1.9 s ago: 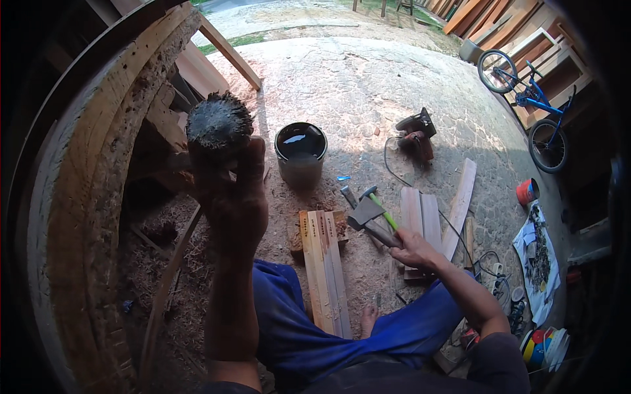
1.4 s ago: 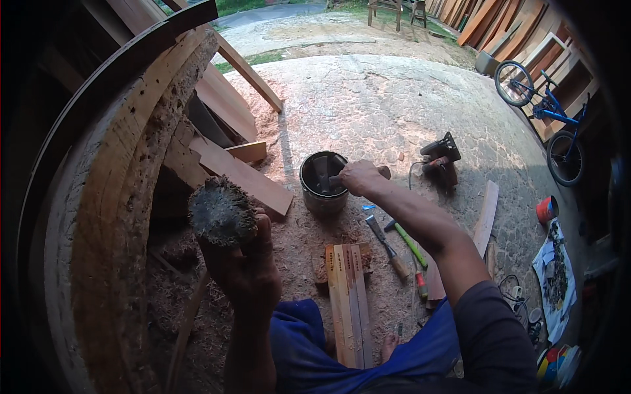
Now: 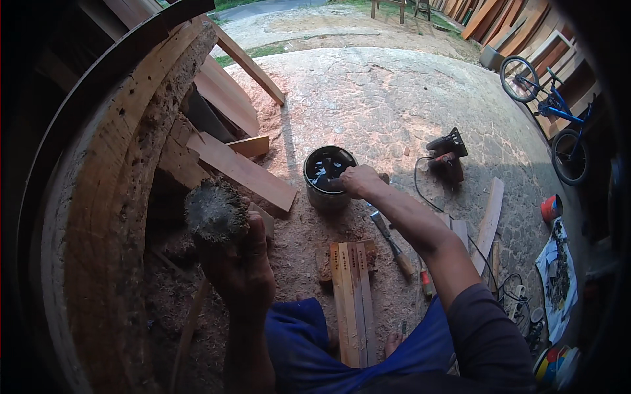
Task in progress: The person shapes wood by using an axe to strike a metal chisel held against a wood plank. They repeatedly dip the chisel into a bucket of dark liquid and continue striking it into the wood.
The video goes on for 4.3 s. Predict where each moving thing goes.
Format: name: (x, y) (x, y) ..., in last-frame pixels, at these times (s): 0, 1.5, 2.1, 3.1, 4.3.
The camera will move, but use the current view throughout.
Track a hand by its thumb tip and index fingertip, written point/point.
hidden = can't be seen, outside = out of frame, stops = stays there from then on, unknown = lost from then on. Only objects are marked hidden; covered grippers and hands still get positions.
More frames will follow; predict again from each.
chisel with mushroomed wooden handle: (217, 214) (376, 226) (362, 235) (355, 233) (365, 258)
small axe with wooden handle: (338, 181) (418, 257) (415, 258) (416, 256) (397, 256)
left hand: (249, 220)/(240, 205) (398, 237)/(389, 218) (384, 234)/(380, 229) (377, 235)/(373, 228) (397, 247)/(393, 237)
right hand: (351, 188)/(349, 185) (409, 270)/(408, 262) (405, 273)/(406, 262) (404, 272)/(405, 258) (417, 274)/(415, 253)

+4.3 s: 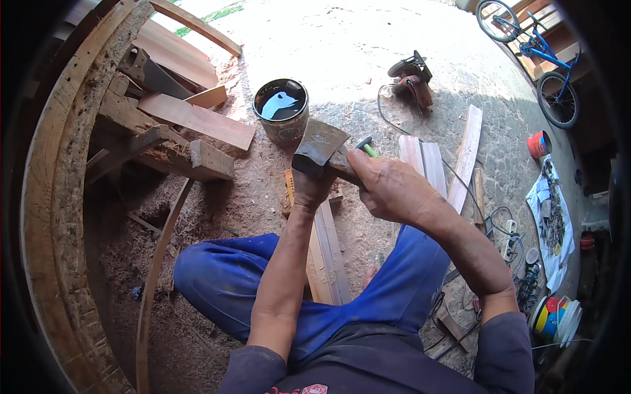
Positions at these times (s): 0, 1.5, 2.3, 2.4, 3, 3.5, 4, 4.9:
chisel with mushroomed wooden handle: (308, 171) (303, 134) (323, 129) (311, 134) (302, 131) (297, 122) (293, 120) (320, 132)
small axe with wooden handle: (338, 162) (381, 167) (383, 168) (382, 168) (344, 106) (322, 93) (319, 73) (391, 165)
left hand: (344, 157)/(335, 145) (323, 129)/(318, 136) (343, 133)/(336, 133) (333, 134)/(326, 133) (325, 132)/(318, 132) (319, 124)/(314, 120) (314, 122)/(312, 125) (340, 134)/(332, 133)
right hand: (366, 181)/(358, 156) (369, 179)/(372, 162) (372, 181)/(374, 161) (371, 180)/(374, 163) (350, 138)/(348, 100) (341, 117)/(330, 88) (334, 96)/(321, 65) (379, 185)/(380, 151)

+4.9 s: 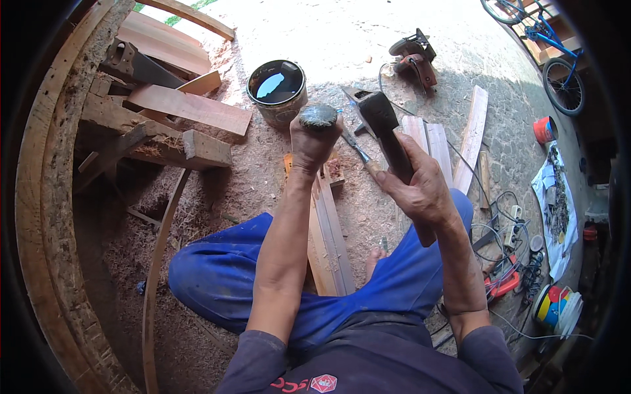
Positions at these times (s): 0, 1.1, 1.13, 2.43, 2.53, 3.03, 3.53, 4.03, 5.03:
chisel with mushroomed wooden handle: (317, 117) (294, 115) (296, 115) (292, 98) (297, 101) (300, 106) (359, 205) (247, 140) (349, 144)
small axe with wooden handle: (395, 154) (364, 145) (360, 142) (320, 38) (354, 16) outside (367, 137) (359, 198) (380, 152)
left hand: (339, 119)/(331, 119) (319, 115)/(314, 115) (319, 115)/(314, 115) (313, 103)/(311, 105) (316, 102)/(315, 105) (320, 107)/(317, 106) (365, 189)/(361, 179) (280, 126)/(270, 120) (362, 141)/(358, 134)
right hand: (383, 176)/(382, 138) (363, 164)/(361, 133) (363, 160)/(360, 130) (340, 72)/(328, 44) (334, 39)/(326, 9) (330, 11)/outside (376, 153)/(372, 134) (372, 194)/(367, 189) (368, 160)/(374, 140)

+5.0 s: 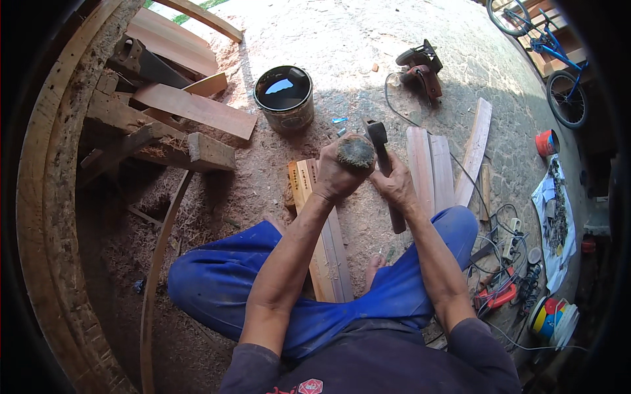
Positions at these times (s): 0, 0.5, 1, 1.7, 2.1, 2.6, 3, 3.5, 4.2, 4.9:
chisel with mushroomed wooden handle: (355, 155) (322, 158) (323, 158) (335, 152) (317, 159) (308, 126) (306, 127) (304, 128) (310, 130) (300, 126)
small axe with wooden handle: (384, 163) (380, 163) (370, 166) (388, 174) (389, 192) (387, 194) (385, 192) (385, 190) (383, 189) (343, 113)
left hand: (367, 153)/(364, 145) (344, 155)/(341, 150) (343, 155)/(338, 145) (352, 151)/(345, 147) (343, 151)/(337, 142) (333, 125)/(328, 118) unknown
right hand: (372, 171)/(378, 151) (371, 185)/(379, 146) (379, 196)/(382, 140) (376, 193)/(386, 164) (376, 204)/(382, 194) (373, 204)/(378, 191) (372, 204)/(376, 193) (372, 203)/(376, 192) (369, 204)/(374, 191) (362, 148)/(358, 108)

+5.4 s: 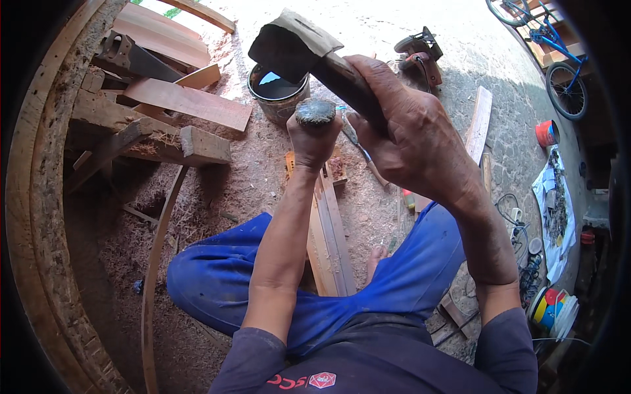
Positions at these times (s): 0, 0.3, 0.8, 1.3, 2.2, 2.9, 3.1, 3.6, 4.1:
chisel with mushroomed wooden handle: (315, 113) (305, 128) (301, 110) (311, 121) (308, 105) (305, 121) (300, 112) (297, 114) (303, 129)
small axe with wooden handle: (340, 79) (336, 120) (359, 127) (374, 110) (372, 120) (391, 119) (394, 127) (349, 118) (334, 122)
left hand: (335, 112)/(327, 104) (335, 111)/(322, 97) (327, 107)/(325, 108) (343, 113)/(322, 112) (334, 109)/(331, 112) (332, 119)/(328, 119) (328, 112)/(323, 114) (327, 114)/(321, 107) (333, 112)/(321, 100)
right hand: (364, 120)/(352, 69) (370, 142)/(357, 112) (361, 152)/(362, 118) (351, 100)/(359, 91) (369, 144)/(371, 103) (383, 137)/(387, 106) (383, 142)/(390, 113) (363, 148)/(360, 105) (367, 144)/(358, 117)

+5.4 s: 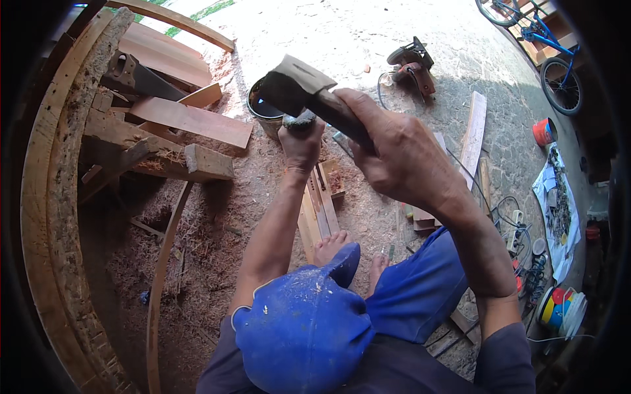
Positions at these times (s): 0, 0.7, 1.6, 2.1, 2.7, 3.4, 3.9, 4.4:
chisel with mushroomed wooden handle: (299, 122) (308, 134) (302, 111) (215, 101) (297, 154) (315, 153) (314, 167) (327, 171)
small axe with wooden handle: (332, 110) (363, 36) (370, 169) (368, 225) (381, 157) (378, 162) (352, 172) (366, 174)
left hand: (323, 121)/(318, 118) (329, 126)/(322, 127) (322, 104)/(319, 112) (307, 101)/(292, 94) (319, 146)/(315, 148) (343, 153)/(332, 152) (344, 158)/(334, 147) (345, 159)/(338, 154)
right hand: (363, 143)/(347, 97) (358, 91)/(345, 42) (376, 188)/(373, 160) (390, 228)/(379, 219) (377, 169)/(378, 151) (370, 189)/(376, 144) (371, 200)/(366, 155) (372, 205)/(366, 169)

